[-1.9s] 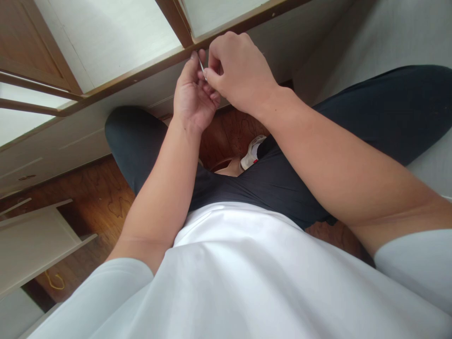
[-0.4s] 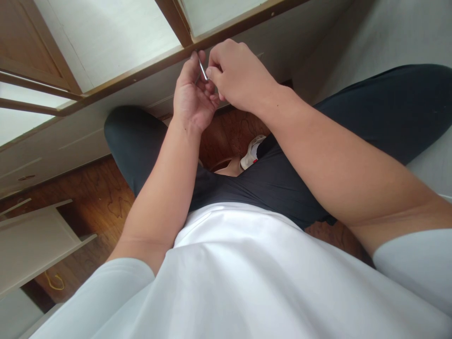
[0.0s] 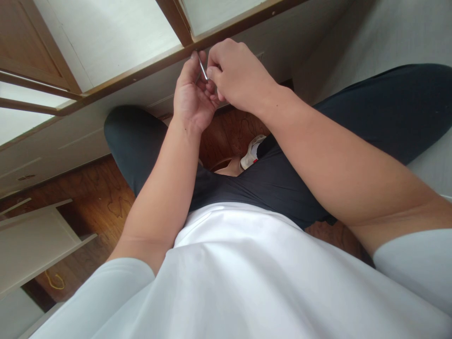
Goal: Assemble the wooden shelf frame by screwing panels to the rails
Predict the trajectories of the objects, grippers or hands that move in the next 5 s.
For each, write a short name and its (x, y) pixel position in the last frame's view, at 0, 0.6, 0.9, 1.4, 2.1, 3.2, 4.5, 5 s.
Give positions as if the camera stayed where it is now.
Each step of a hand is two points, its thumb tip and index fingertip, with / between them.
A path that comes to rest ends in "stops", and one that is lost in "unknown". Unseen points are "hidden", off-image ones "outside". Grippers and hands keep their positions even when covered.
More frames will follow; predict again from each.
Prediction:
left hand: (197, 51)/(198, 42) (195, 52)/(204, 55) (195, 53)/(201, 44) (198, 52)/(210, 56) (195, 54)/(202, 48) (195, 51)/(196, 47) unknown
right hand: (213, 67)/(214, 84) (207, 65)/(211, 87) (208, 62)/(212, 88) (210, 75)/(210, 94) (215, 84)/(209, 96) (209, 72)/(212, 92) unknown

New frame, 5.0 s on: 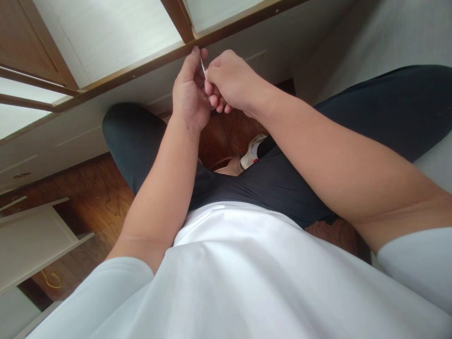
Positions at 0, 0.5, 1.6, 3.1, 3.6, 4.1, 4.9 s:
right hand: (205, 68)/(209, 92) (208, 68)/(213, 85) (208, 67)/(217, 78) (205, 72)/(206, 89) (210, 80)/(207, 95) (205, 73)/(210, 90) (208, 71)/(214, 78)

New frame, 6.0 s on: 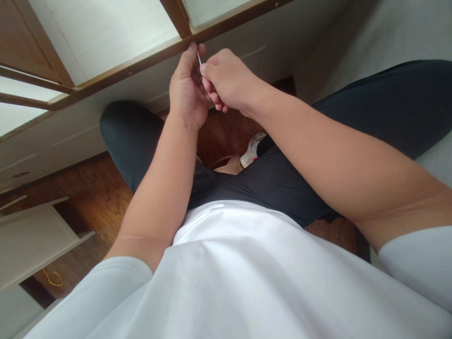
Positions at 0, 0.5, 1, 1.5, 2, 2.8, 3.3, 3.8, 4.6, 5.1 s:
small metal screwdriver: (201, 62) (201, 62) (201, 60) (201, 62) (199, 60) (196, 57) (190, 59) (182, 63) (182, 67) (201, 87)
right hand: (204, 68)/(207, 89) (203, 65)/(206, 82) (202, 56)/(207, 83) (202, 60)/(208, 86) unknown

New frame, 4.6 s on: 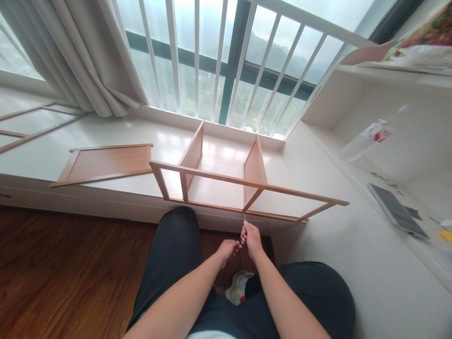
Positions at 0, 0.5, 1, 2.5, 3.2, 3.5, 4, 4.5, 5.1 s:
small metal screwdriver: (245, 220) (249, 230) (279, 244) (310, 216) (305, 213) (304, 213) (305, 214) (302, 214) (289, 221)
wooden shelf frame with attached panels: (253, 196) (253, 196) (253, 196) (248, 194) (240, 192) (240, 190) (243, 185) (243, 185) (241, 189)
left hand: (242, 242)/(240, 244) (242, 235)/(240, 245) (219, 213)/(220, 216) (189, 184)/(183, 187) (186, 170)/(168, 168) (222, 188)/(217, 190) (248, 191)/(245, 189) (247, 192)/(245, 192) (236, 199)/(238, 197)
right hand: (244, 221)/(246, 233) (249, 234)/(250, 243) (279, 248)/(279, 258) (316, 221)/(311, 231) (312, 217)/(306, 227) (311, 216)/(306, 227) (311, 215)/(305, 227) (310, 215)/(304, 226) (290, 222)/(284, 229)

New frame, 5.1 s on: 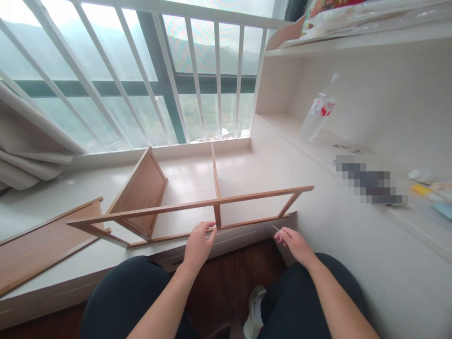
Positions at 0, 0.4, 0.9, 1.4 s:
small metal screwdriver: (278, 230) (275, 235) (275, 237) (272, 242)
right hand: (279, 232)/(276, 240) (277, 235)/(277, 246) (276, 236)/(276, 248) (273, 242)/(276, 254)

